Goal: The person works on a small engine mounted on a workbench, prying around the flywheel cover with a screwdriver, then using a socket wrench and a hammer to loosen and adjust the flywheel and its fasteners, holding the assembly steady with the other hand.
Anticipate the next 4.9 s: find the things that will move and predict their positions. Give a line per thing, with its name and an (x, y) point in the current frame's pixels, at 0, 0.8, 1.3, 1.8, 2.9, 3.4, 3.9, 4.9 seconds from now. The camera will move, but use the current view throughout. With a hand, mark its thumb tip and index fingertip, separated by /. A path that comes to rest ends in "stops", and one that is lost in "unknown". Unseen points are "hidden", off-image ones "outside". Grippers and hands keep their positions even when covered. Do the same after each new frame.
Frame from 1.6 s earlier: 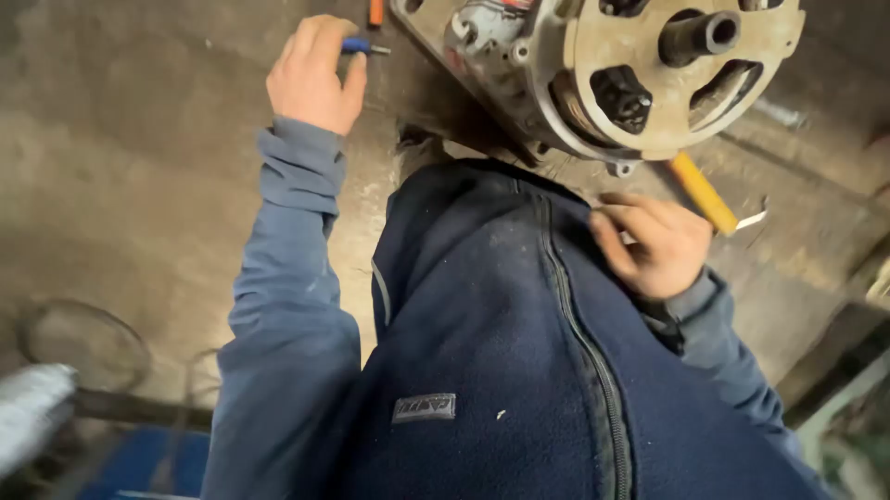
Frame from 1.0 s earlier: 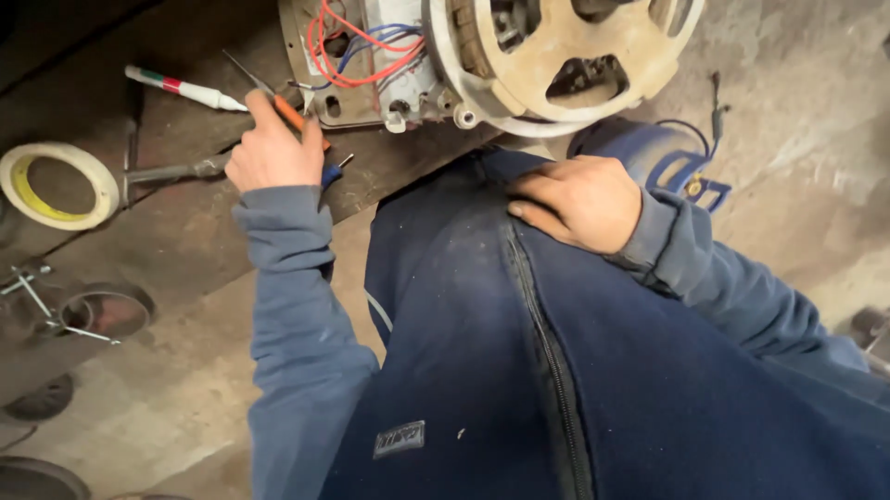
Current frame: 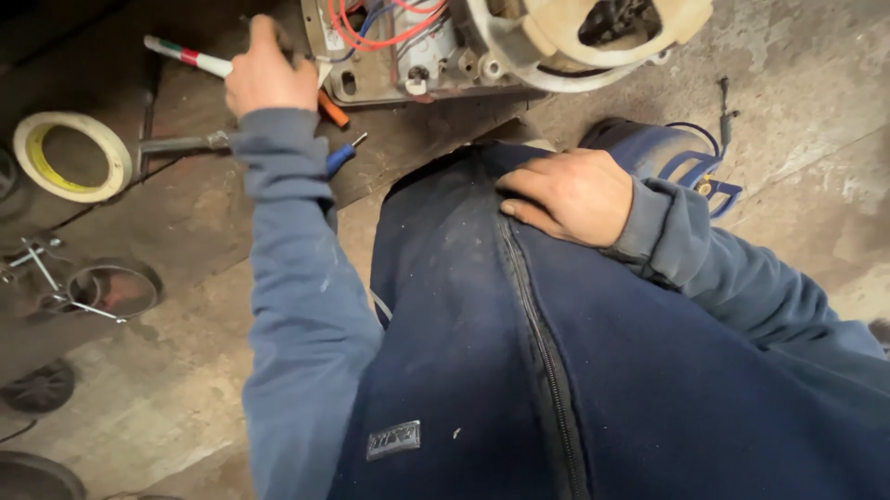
orange-handled metal hand tool: (298, 65) (576, 227) (605, 237) (655, 231) (716, 160) (743, 151) (703, 166) (718, 182)
left hand: (302, 59)/(279, 42) (608, 225)/(609, 184) (629, 201)/(676, 165) (554, 248)/(654, 148) (579, 223)/(644, 52) (582, 215)/(641, 48) (582, 208)/(642, 54) (578, 206)/(646, 38)
right hand: (509, 211)/(506, 188) (574, 311)/(607, 256) (621, 244)/(655, 224) (642, 187)/(663, 169) (684, 148)/(721, 133) (753, 135)/(760, 138) (686, 150)/(731, 138) (735, 176)/(750, 168)

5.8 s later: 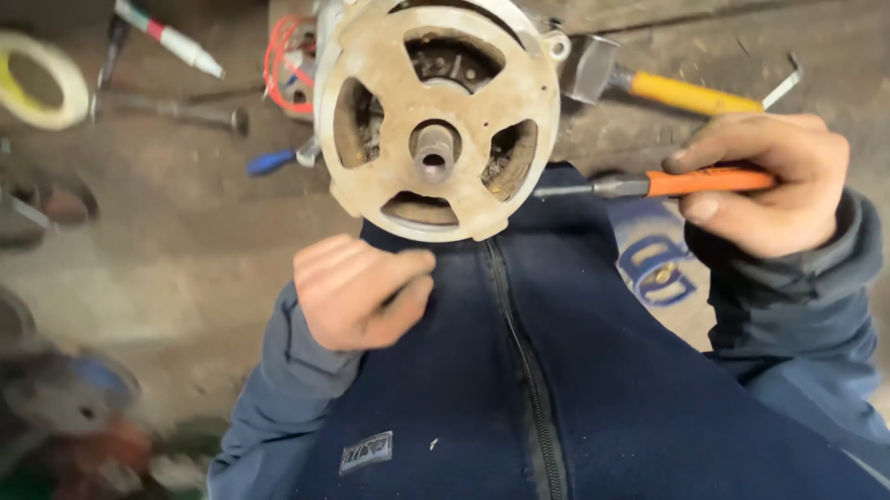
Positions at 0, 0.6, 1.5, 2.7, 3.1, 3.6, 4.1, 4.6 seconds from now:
orange-handled metal hand tool: (656, 183) (598, 127) (592, 158) (597, 151) (594, 144) (598, 141) (592, 140) (599, 145)
left hand: (426, 286)/(427, 268) (491, 241)/(432, 177) (501, 232)/(440, 189) (504, 235)/(435, 191) (518, 231)/(440, 188) (507, 227)/(438, 189) (518, 227)/(438, 184) (515, 231)/(444, 188)
right hand: (690, 203)/(688, 155) (628, 143)/(629, 100) (614, 170)/(613, 142) (623, 164)/(624, 136) (622, 156)/(623, 128) (623, 155)/(622, 130) (620, 153)/(620, 123) (626, 156)/(625, 127)

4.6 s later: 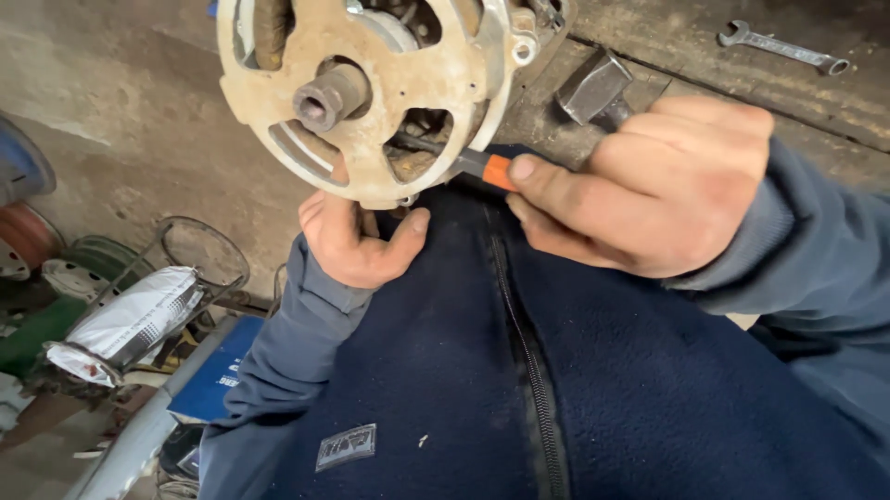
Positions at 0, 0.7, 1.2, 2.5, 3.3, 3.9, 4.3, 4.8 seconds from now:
orange-handled metal hand tool: (499, 172) (497, 176) (494, 171) (496, 168) (500, 136) (506, 135) (507, 168) (493, 189)
left hand: (422, 211)/(364, 135) (427, 212)/(365, 136) (423, 211)/(361, 135) (422, 199)/(355, 131) (420, 197)/(389, 166) (417, 195)/(375, 144) (424, 197)/(363, 130) (422, 193)/(359, 128)
right hand: (522, 196)/(526, 167) (526, 196)/(525, 166) (522, 198)/(522, 168) (520, 187)/(525, 167) (539, 161)/(536, 130) (534, 155)/(538, 124) (528, 200)/(533, 166) (517, 210)/(507, 186)

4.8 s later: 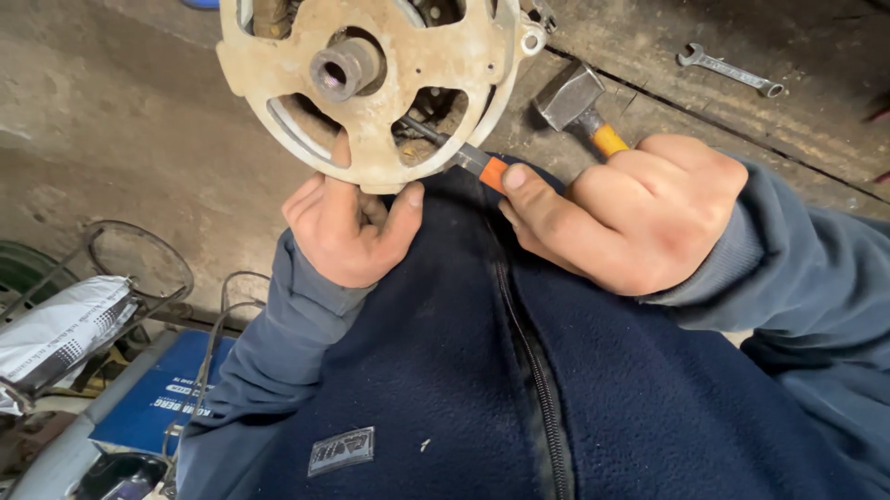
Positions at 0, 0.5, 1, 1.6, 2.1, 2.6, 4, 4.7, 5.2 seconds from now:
left hand: (411, 185)/(351, 113) (416, 186)/(356, 115) (412, 187)/(364, 116) (424, 182)/(358, 116) (416, 186)/(359, 111) (417, 185)/(362, 115) (343, 178)/(310, 118) (299, 203)/outside (330, 203)/outside
right hand: (517, 198)/(514, 170) (520, 198)/(522, 176) (521, 201)/(519, 188) (528, 210)/(532, 187) stops

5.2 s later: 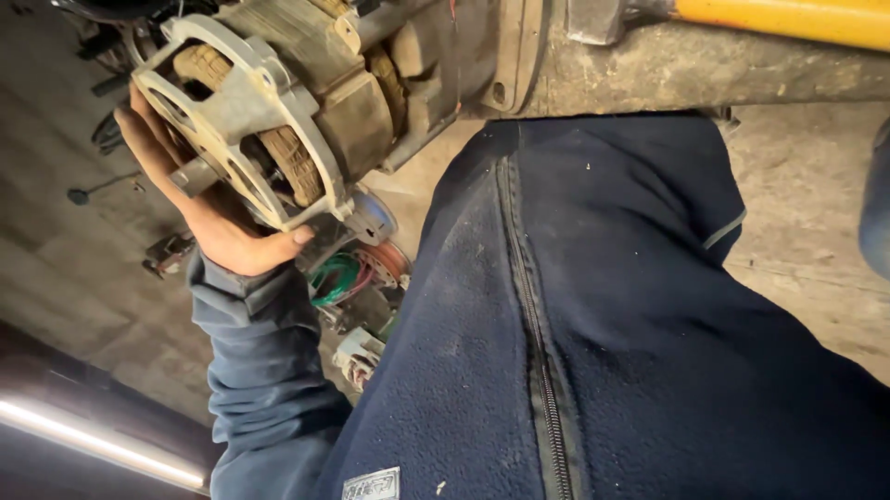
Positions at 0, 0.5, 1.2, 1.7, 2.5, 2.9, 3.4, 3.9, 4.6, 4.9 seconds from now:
steel combination wrench: hidden (688, 44) (240, 179) (215, 168) (235, 151) (286, 232) (222, 178) (223, 149) (291, 251) (254, 179)
left hand: (316, 232)/(131, 134) (314, 235)/(105, 111) (303, 199)/(142, 139) (294, 203)/(153, 152) (294, 194)/(145, 155) (271, 193)/(133, 169) (211, 159)/(169, 93) (286, 194)/(129, 167) (285, 181)/(141, 161) (277, 208)/(136, 163)

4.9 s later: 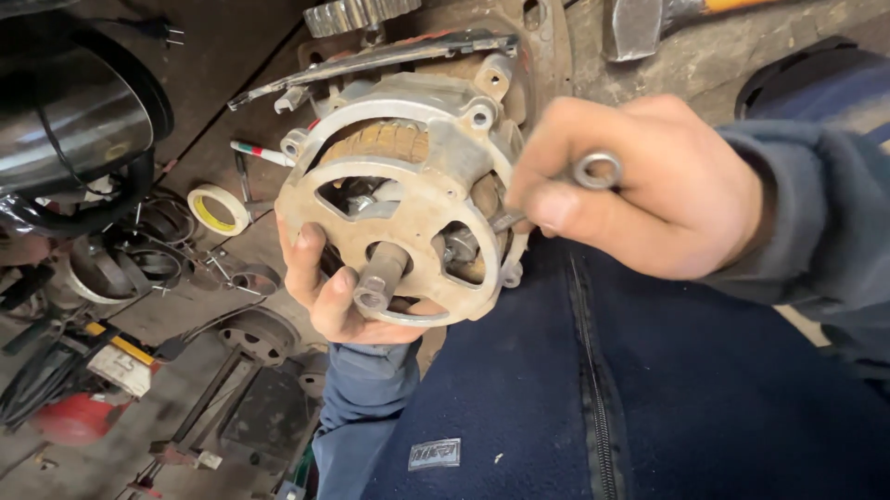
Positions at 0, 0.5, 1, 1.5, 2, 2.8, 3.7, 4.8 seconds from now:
steel combination wrench: (535, 208) (496, 192) (563, 276) (584, 242) (522, 208) (495, 178) (643, 263) (646, 222)
left hand: (470, 286)/(349, 269) (467, 278)/(352, 275) (475, 293)/(361, 278) (471, 277)/(369, 274) (496, 282)/(351, 311) (483, 295)/(330, 305) (444, 306)/(330, 251) unknown
right hand: (546, 195)/(529, 188) (492, 188)/(490, 153) (555, 291)/(561, 256) (588, 270)/(578, 251) (535, 212)/(526, 191) (498, 179)/(496, 126) (640, 277)/(686, 270) (678, 255)/(685, 226)

